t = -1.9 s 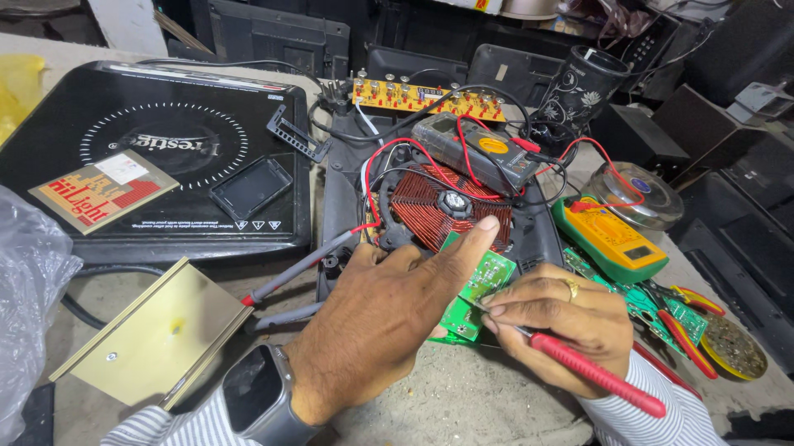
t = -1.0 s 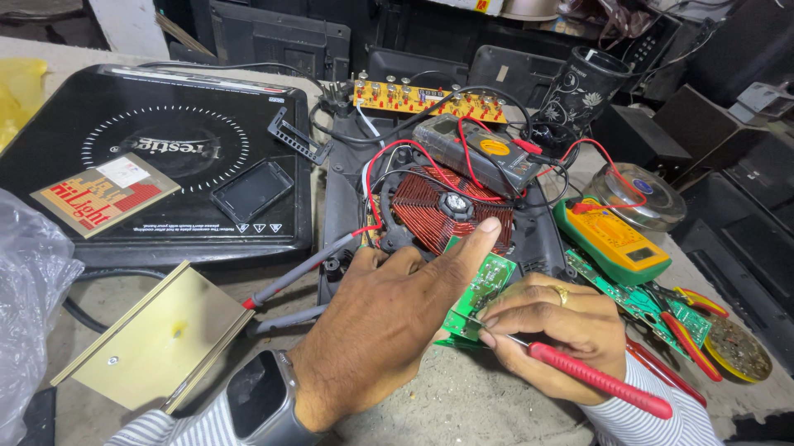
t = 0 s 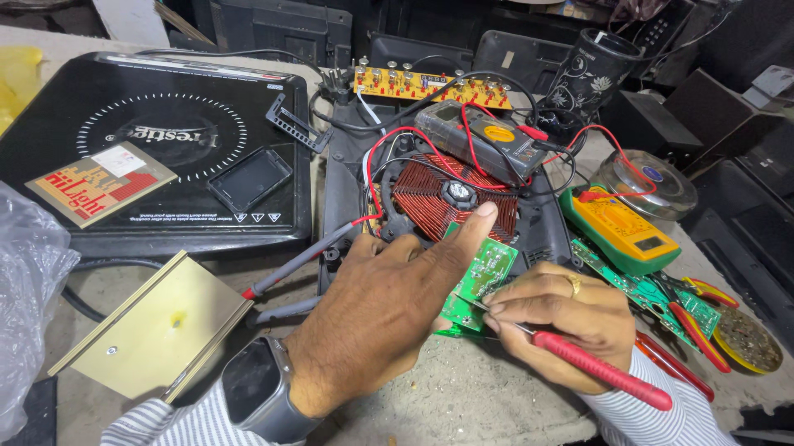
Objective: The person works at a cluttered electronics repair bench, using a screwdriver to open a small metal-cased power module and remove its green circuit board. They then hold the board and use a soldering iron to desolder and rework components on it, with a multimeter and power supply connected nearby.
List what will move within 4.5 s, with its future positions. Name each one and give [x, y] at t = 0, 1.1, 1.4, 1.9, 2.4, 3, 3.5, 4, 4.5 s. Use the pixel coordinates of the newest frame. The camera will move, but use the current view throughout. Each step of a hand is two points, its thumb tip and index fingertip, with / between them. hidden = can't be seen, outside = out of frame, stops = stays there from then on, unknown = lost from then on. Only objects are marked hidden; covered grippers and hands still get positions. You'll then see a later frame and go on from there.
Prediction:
small green circuit board: [473, 280] [474, 277] [472, 278] [472, 280] [473, 280] [470, 279] [454, 266] [449, 275] [453, 276]
red-handled metal scraping tool: [567, 352] [567, 350] [568, 353] [574, 343] [567, 351] [564, 354] [552, 362] [546, 354] [546, 346]
left hand: [416, 314]/[478, 212] [431, 325]/[481, 210] [434, 327]/[477, 209] [430, 322]/[479, 209] [430, 322]/[479, 214] [427, 319]/[465, 197] [445, 331]/[437, 185] [447, 335]/[446, 224] [449, 330]/[451, 225]
right hand: [490, 329]/[494, 318] [496, 320]/[500, 310] [494, 323]/[498, 316] [500, 318]/[505, 309] [498, 314]/[502, 303] [497, 313]/[502, 298] [489, 307]/[505, 292] [483, 306]/[493, 296] [485, 311]/[494, 298]

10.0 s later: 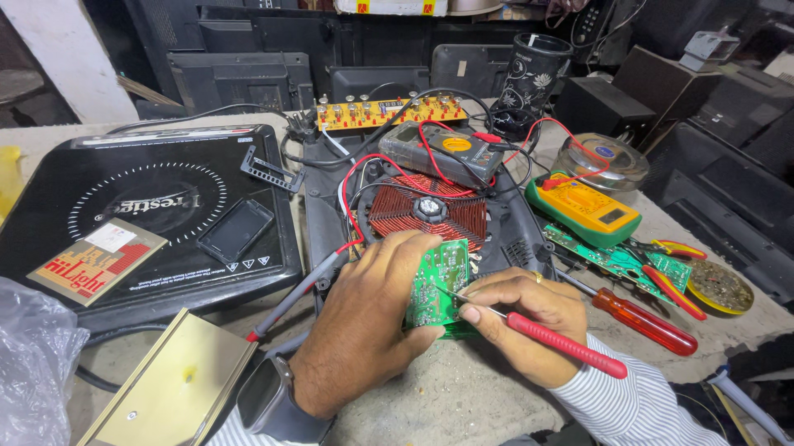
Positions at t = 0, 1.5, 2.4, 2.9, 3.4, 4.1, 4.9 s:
red-handled metal scraping tool: [531, 328] [535, 323] [519, 307] [519, 307] [523, 302] [523, 309] [529, 288]
left hand: [434, 335]/[435, 239] [426, 330]/[422, 218] [436, 330]/[419, 223] [436, 332]/[421, 225] [435, 332]/[424, 228] stops
right hand: [470, 312]/[475, 301] [473, 307]/[476, 297] [462, 297]/[465, 281] [462, 298]/[462, 284] [461, 298]/[461, 284] [460, 301]/[460, 288] [462, 292]/[464, 282]

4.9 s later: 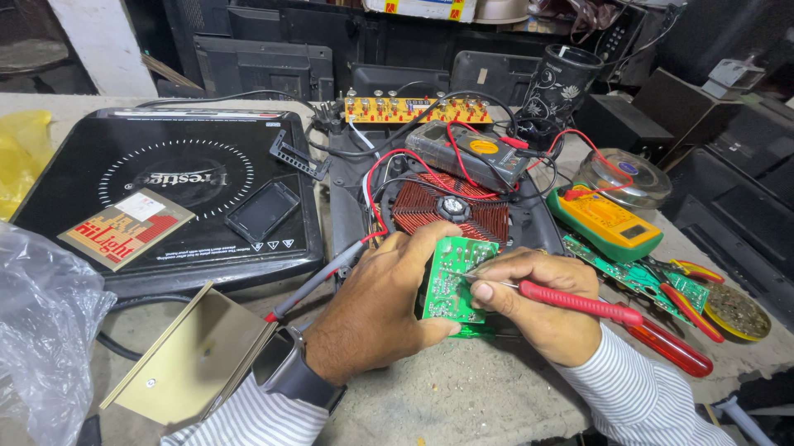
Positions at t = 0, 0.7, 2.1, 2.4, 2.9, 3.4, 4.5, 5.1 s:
red-handled metal scraping tool: [548, 296] [549, 302] [561, 292] [600, 291] [583, 398] outside [581, 350] [553, 344]
left hand: [450, 332]/[451, 230] [450, 326]/[452, 230] [453, 325]/[450, 232] [451, 332]/[446, 235] [450, 331]/[447, 236] [449, 327]/[450, 236] [433, 333]/[458, 228] [430, 322]/[464, 226]
right hand: [480, 294]/[483, 284] [481, 291]/[483, 282] [508, 264]/[516, 251] [546, 256]/[554, 244] [533, 351]/[543, 334] [587, 428]/[590, 403] [504, 330]/[517, 318] [493, 320]/[500, 308]

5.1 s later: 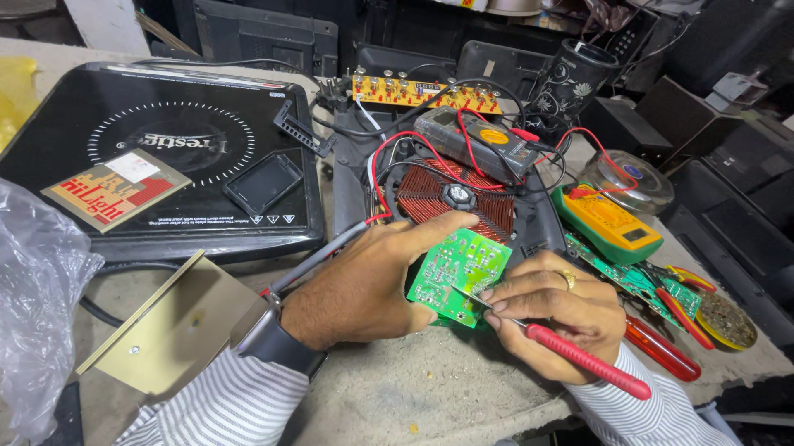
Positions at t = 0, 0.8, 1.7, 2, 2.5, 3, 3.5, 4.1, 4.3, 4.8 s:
red-handled metal scraping tool: [552, 341] [555, 345] [542, 358] [543, 348] [551, 340] [544, 357] [549, 344] [547, 351] [539, 360] [544, 355]
right hand: [493, 313]/[502, 301] [493, 324]/[498, 312] [488, 329]/[495, 317] [486, 320]/[496, 311] [492, 321]/[496, 309] [485, 326]/[494, 317] [486, 321]/[495, 308] [487, 325]/[494, 312] stops

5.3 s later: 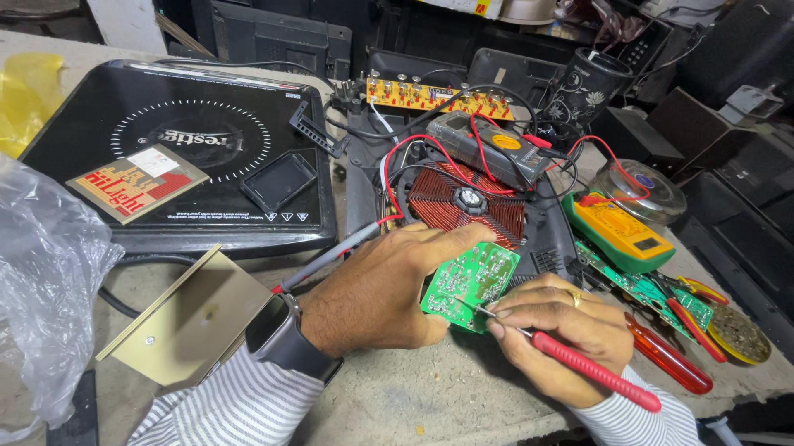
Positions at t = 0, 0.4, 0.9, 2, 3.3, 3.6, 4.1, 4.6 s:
small green circuit board: [470, 286] [466, 280] [465, 276] [470, 274] [461, 268] stops
red-handled metal scraping tool: [560, 352] [544, 376] [541, 365] [536, 413] [526, 401] [526, 403] [516, 410] [520, 406]
left hand: [441, 320]/[488, 234] [451, 319]/[481, 235] [457, 314]/[474, 235] [444, 333]/[468, 219] [460, 322]/[449, 219] [461, 323]/[437, 221] stops
right hand: [496, 326]/[503, 314] [489, 335]/[497, 324] [488, 331]/[495, 319] [486, 361]/[501, 347] [479, 350]/[486, 334] [478, 351]/[486, 336] [478, 363]/[484, 344] [477, 360]/[483, 343]

